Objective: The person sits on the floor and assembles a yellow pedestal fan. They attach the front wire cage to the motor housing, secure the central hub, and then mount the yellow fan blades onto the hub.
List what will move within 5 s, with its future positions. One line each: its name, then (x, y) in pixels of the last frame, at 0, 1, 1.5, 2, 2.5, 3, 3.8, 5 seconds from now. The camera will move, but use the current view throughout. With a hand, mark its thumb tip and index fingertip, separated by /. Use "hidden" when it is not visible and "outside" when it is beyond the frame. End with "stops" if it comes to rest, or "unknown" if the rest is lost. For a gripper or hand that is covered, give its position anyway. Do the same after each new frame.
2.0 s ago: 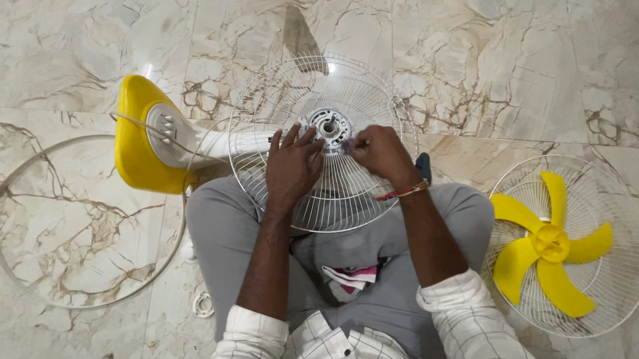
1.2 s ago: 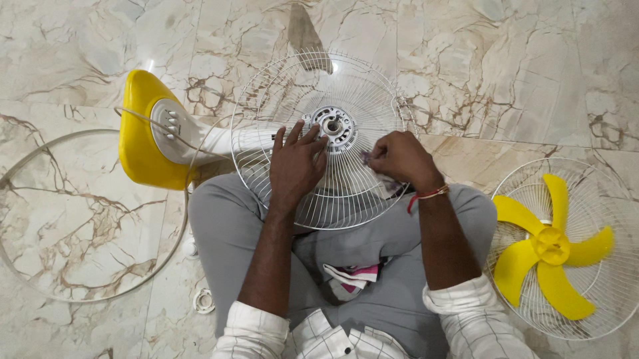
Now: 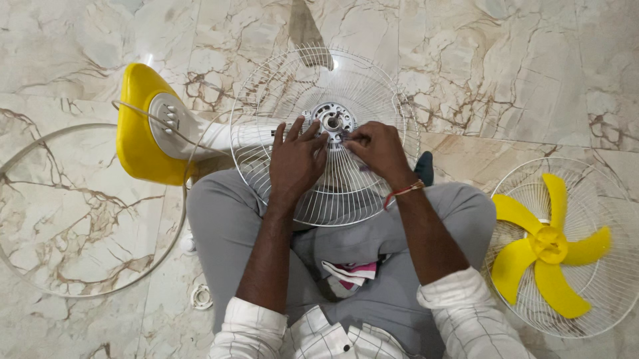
small purple-grey cleaning rag: (347, 139) (365, 161) (362, 153) (364, 164) (362, 163) (360, 162) (350, 152) (340, 146)
left hand: (325, 148)/(326, 134) (325, 148)/(326, 134) (325, 149)/(326, 134) (387, 307)/(375, 280) outside/(413, 329) (403, 327)/(401, 306) (334, 160)/(327, 136) (330, 162)/(329, 144)
right hand: (348, 147)/(351, 141) (365, 165)/(374, 164) (359, 159)/(365, 155) (363, 169)/(366, 165) (362, 168)/(367, 164) (361, 166)/(366, 162) (354, 161)/(355, 154) (344, 156)/(341, 147)

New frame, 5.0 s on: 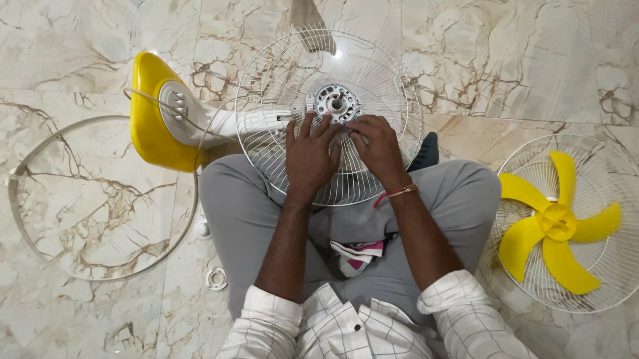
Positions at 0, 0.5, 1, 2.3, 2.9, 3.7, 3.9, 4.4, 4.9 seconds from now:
small purple-grey cleaning rag: (348, 127) (350, 136) (360, 163) (349, 142) (342, 155) (335, 146) (334, 122) (330, 160) (329, 154)
left hand: (338, 143)/(337, 125) (334, 143)/(337, 124) (335, 143)/(336, 123) (333, 141)/(334, 124) (329, 145)/(331, 119) (323, 145)/(330, 120) (319, 144)/(329, 119) (314, 144)/(325, 119) (319, 146)/(326, 119)
right hand: (352, 137)/(349, 127) (353, 144)/(349, 135) (363, 163)/(363, 157) (363, 138)/(365, 136) (359, 172)/(344, 154) (357, 177)/(342, 148) (349, 152)/(335, 125) (345, 178)/(337, 165) (342, 168)/(332, 160)

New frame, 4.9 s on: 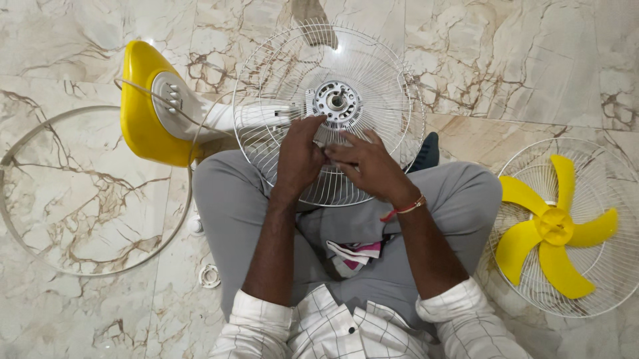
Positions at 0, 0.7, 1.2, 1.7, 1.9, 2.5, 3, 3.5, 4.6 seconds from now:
small purple-grey cleaning rag: (324, 153) (327, 132) (326, 129) (326, 161) (325, 133) (327, 128) (328, 137) (321, 159) (336, 136)
left hand: (315, 144)/(323, 117) (320, 138)/(325, 121) (316, 139)/(324, 120) (309, 137)/(318, 114) (308, 137)/(318, 115) (302, 129)/(302, 108) (326, 138)/(319, 129) (324, 164)/(320, 158) (341, 135)/(328, 107)
right hand: (338, 167)/(328, 158) (334, 148)/(330, 128) (336, 136)/(329, 122) (333, 167)/(328, 162) (336, 137)/(329, 126) (339, 137)/(331, 118) (339, 143)/(344, 124) (342, 142)/(342, 126) (382, 132)/(419, 103)

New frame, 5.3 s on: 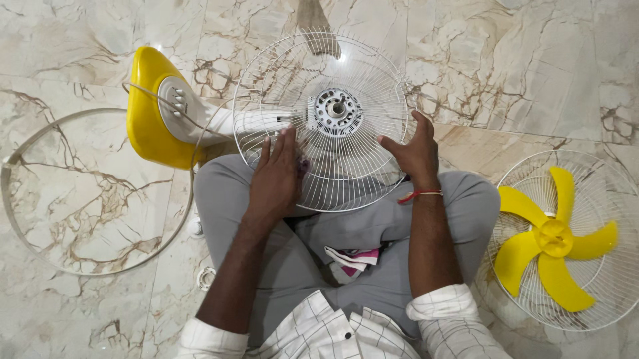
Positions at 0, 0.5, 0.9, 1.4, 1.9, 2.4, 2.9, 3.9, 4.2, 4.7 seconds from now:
small purple-grey cleaning rag: (303, 167) (329, 134) (291, 154) (324, 130) (292, 144) (308, 142) (305, 141) (323, 128) (306, 136) (316, 129)
left hand: (305, 165)/(291, 132) (334, 130)/(325, 115) (291, 158)/(290, 147) (325, 132)/(321, 127) (291, 148)/(292, 144) (306, 143)/(306, 140) (308, 142)/(306, 140) (321, 129)/(324, 125) (298, 137)/(305, 131) (318, 128)/(321, 125)

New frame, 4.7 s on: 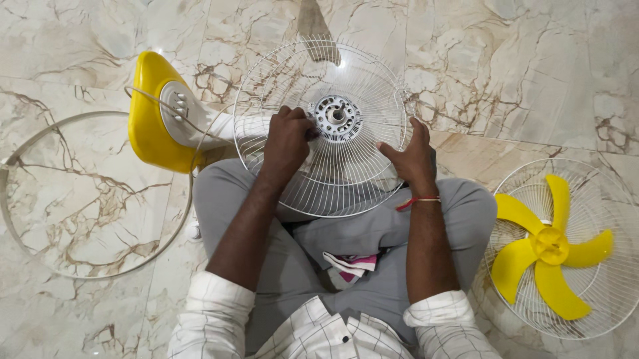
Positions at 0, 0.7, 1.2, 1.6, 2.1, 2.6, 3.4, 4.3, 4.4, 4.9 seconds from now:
small purple-grey cleaning rag: (312, 133) (294, 140) (313, 130) (313, 129) (283, 138) (310, 131) (295, 134) (296, 129) (310, 125) (276, 130)
left hand: (314, 132)/(316, 129) (290, 139)/(295, 135) (309, 131)/(314, 128) (311, 130)/(313, 126) (281, 140)/(285, 135) (308, 134)/(311, 132) (293, 135)/(296, 131) (294, 133)/(297, 130) (310, 127)/(311, 125) (272, 136)/(275, 131)
right hand: (378, 146)/(414, 117) (377, 146)/(413, 116) (335, 164)/(331, 158) (331, 163)/(332, 160) (329, 157)/(335, 154) (330, 164)/(331, 162) (346, 144)/(346, 146) (339, 161)/(340, 150) stops

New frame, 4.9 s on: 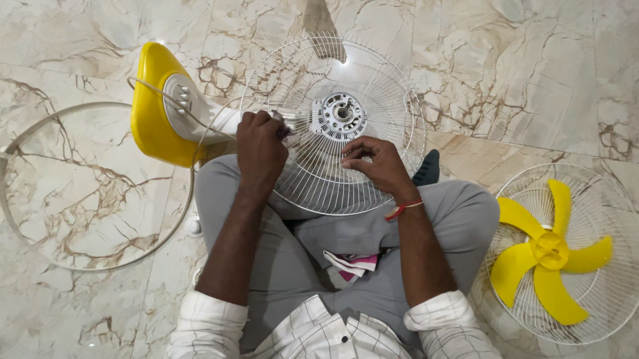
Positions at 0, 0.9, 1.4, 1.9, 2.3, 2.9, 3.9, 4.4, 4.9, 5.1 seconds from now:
small purple-grey cleaning rag: (284, 129) (279, 127) (325, 117) (274, 122) (326, 116) (279, 119) (281, 113) (302, 109) (297, 106) (326, 112)
left hand: (279, 134)/(283, 130) (275, 131)/(280, 126) (326, 124)/(327, 121) (272, 125)/(274, 120) (321, 119)/(327, 112) (283, 119)/(283, 119) (277, 116)/(283, 111) (301, 111)/(306, 109) (298, 106)/(300, 105) (324, 115)/(326, 113)

